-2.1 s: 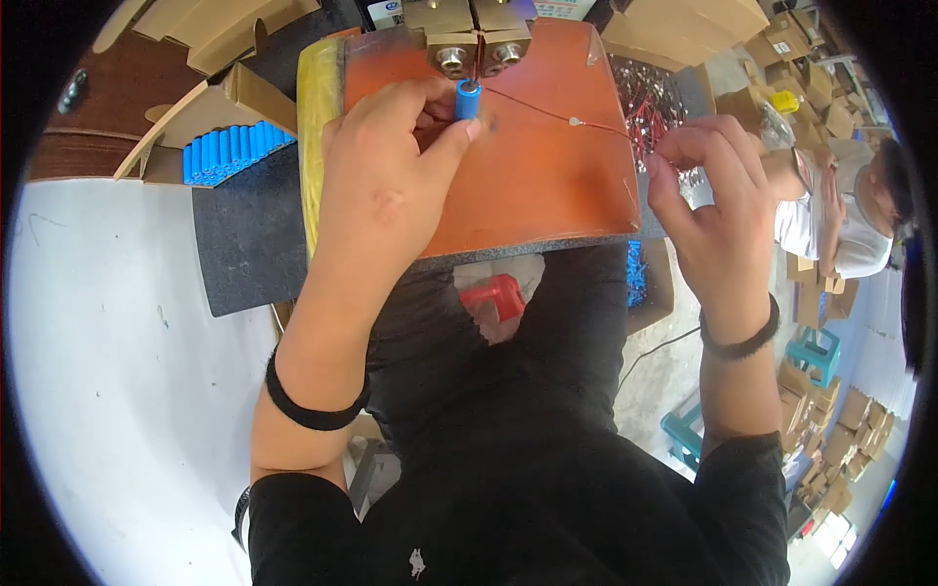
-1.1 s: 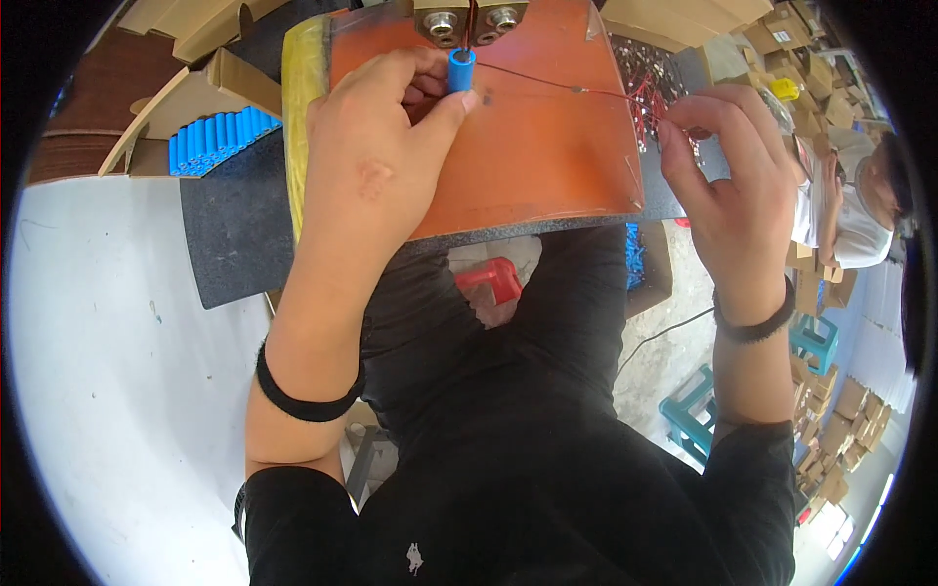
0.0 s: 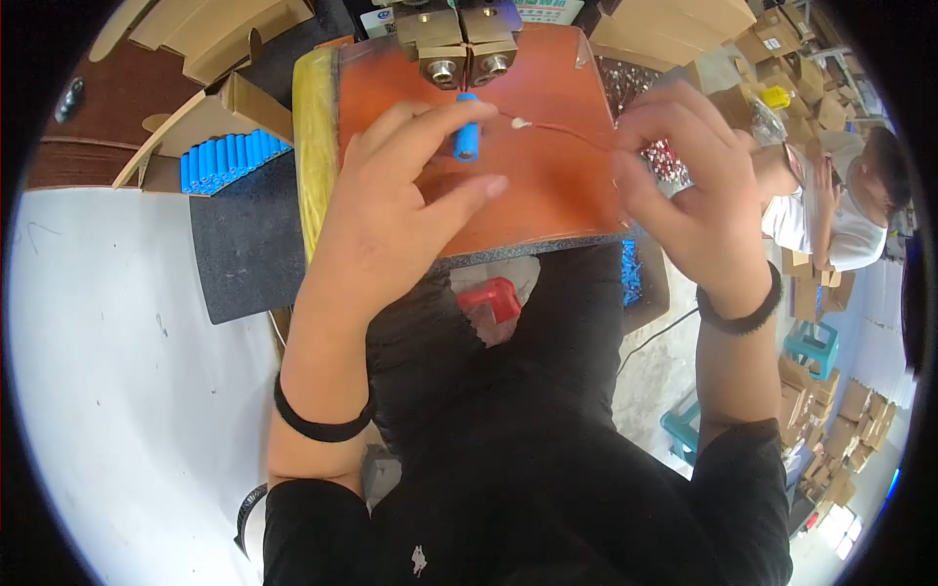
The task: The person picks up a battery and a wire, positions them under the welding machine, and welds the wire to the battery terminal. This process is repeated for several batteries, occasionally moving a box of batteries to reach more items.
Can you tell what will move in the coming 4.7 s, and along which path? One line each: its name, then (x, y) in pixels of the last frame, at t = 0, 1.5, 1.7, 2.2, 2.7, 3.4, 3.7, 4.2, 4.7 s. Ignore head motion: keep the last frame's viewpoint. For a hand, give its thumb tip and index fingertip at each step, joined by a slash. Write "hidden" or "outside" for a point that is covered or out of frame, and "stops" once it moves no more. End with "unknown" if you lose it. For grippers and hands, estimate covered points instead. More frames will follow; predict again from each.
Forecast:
blue cylindrical battery: (467, 127) (461, 103) (500, 165) hidden hidden hidden hidden hidden hidden
blue cylindrical battery: hidden hidden hidden hidden hidden (376, 154) (461, 131) (461, 114) (461, 112)
red and black wire lead: (564, 132) (520, 103) hidden hidden hidden hidden hidden hidden hidden
red and black wire lead: hidden hidden hidden hidden hidden (691, 158) (754, 177) (581, 146) (569, 146)
left hand: (469, 162)/(475, 120) (482, 131)/(461, 118) (503, 202)/(479, 162) (277, 154)/(272, 130) (262, 152)/(263, 130) (359, 174)/(367, 138) (460, 158)/(446, 120) (468, 138)/(450, 108) (469, 135)/(447, 105)
right hand: (628, 160)/(633, 144) (565, 111)/(569, 106) (615, 158)/(620, 150) (698, 321)/(700, 316) (672, 232)/(677, 215) (704, 166)/(707, 160) (765, 197)/(768, 192) (635, 207)/(650, 192) (631, 200)/(641, 187)

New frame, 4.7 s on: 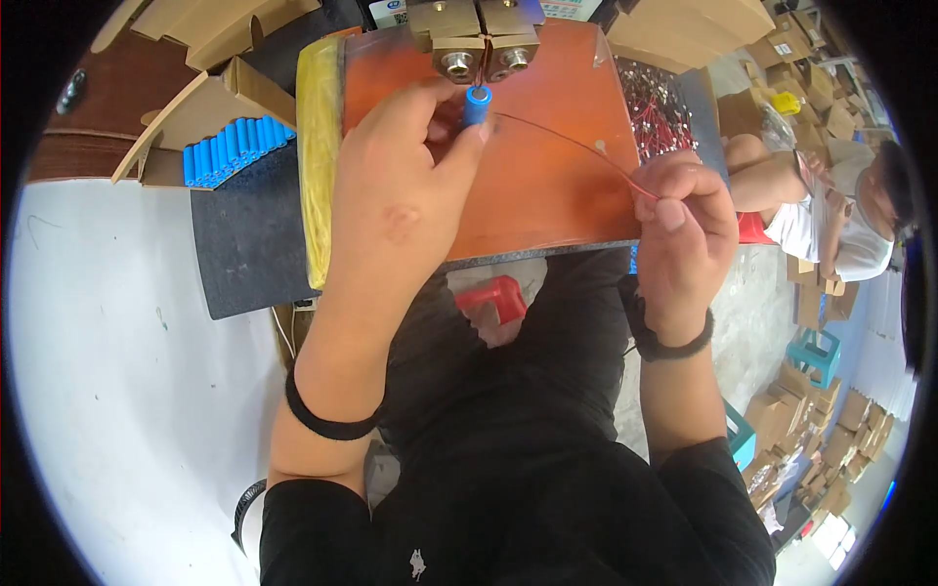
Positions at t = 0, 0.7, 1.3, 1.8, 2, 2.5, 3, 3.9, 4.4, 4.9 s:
blue cylindrical battery: (476, 107) (476, 99) (482, 129) (486, 104) (481, 100) (481, 94) (482, 95) (668, 243) hidden hidden
red and black wire lead: (589, 148) (577, 144) (556, 122) (546, 111) (544, 109) (536, 107) (537, 99) hidden hidden hidden
cardboard box of wired batteries: (633, 264) (633, 264) (633, 264) (633, 264) (633, 264) (633, 264) (633, 264) (633, 264) (652, 287) (688, 305)
left hand: (483, 132)/(461, 99) (479, 125)/(457, 92) (492, 146)/(483, 110) (489, 126)/(479, 93) (485, 124)/(474, 97) (485, 116)/(472, 102) (486, 116)/(476, 101) (262, 156)/(258, 141) (213, 152)/(209, 130) (401, 188)/(406, 151)
right hand: (651, 209)/(663, 195) (649, 196)/(647, 179) (588, 132)/(587, 118) (581, 118)/(565, 113) (576, 113)/(562, 113) (574, 104)/(557, 112) (568, 93)/(559, 105) (742, 257)/(733, 260) (670, 308)/(677, 304) (654, 190)/(661, 185)

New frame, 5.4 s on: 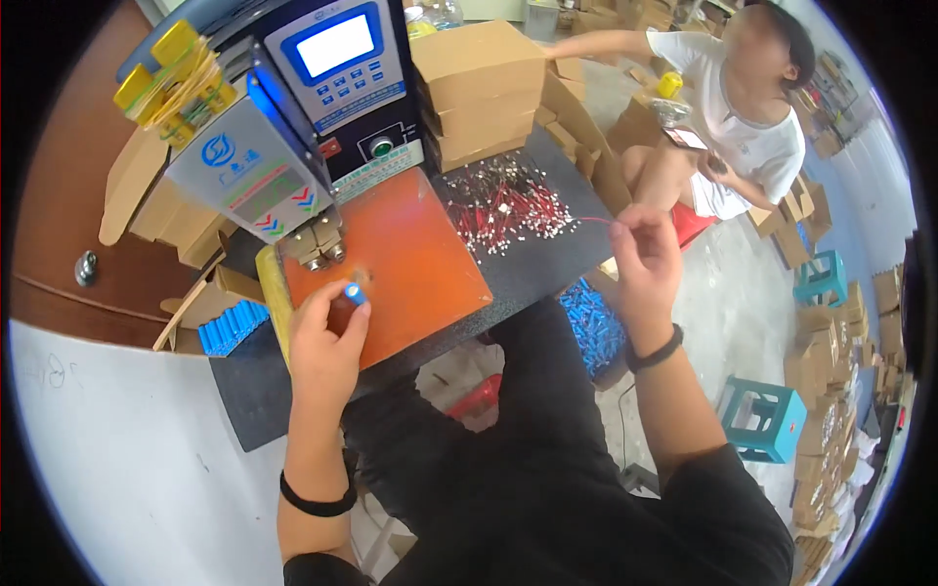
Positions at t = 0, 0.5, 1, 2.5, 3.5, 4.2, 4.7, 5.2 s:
blue cylindrical battery: (355, 294) (355, 265) (354, 263) (353, 259) (356, 281) (358, 262) stops
red and black wire lead: (589, 220) (428, 248) (420, 239) (418, 240) (384, 238) (383, 246) (379, 240) (377, 238)
left hand: (359, 308)/(342, 287) (364, 280)/(348, 265) (363, 277)/(347, 266) (362, 274)/(343, 260) (372, 293)/(352, 274) (361, 277)/(353, 263) stops
right hand: (604, 232)/(613, 219) (479, 247)/(476, 239) (468, 235)/(465, 225) (470, 232)/(466, 218) (421, 236)/(417, 213) (400, 231)/(396, 213) (399, 231)/(393, 213) (393, 234)/(386, 216)

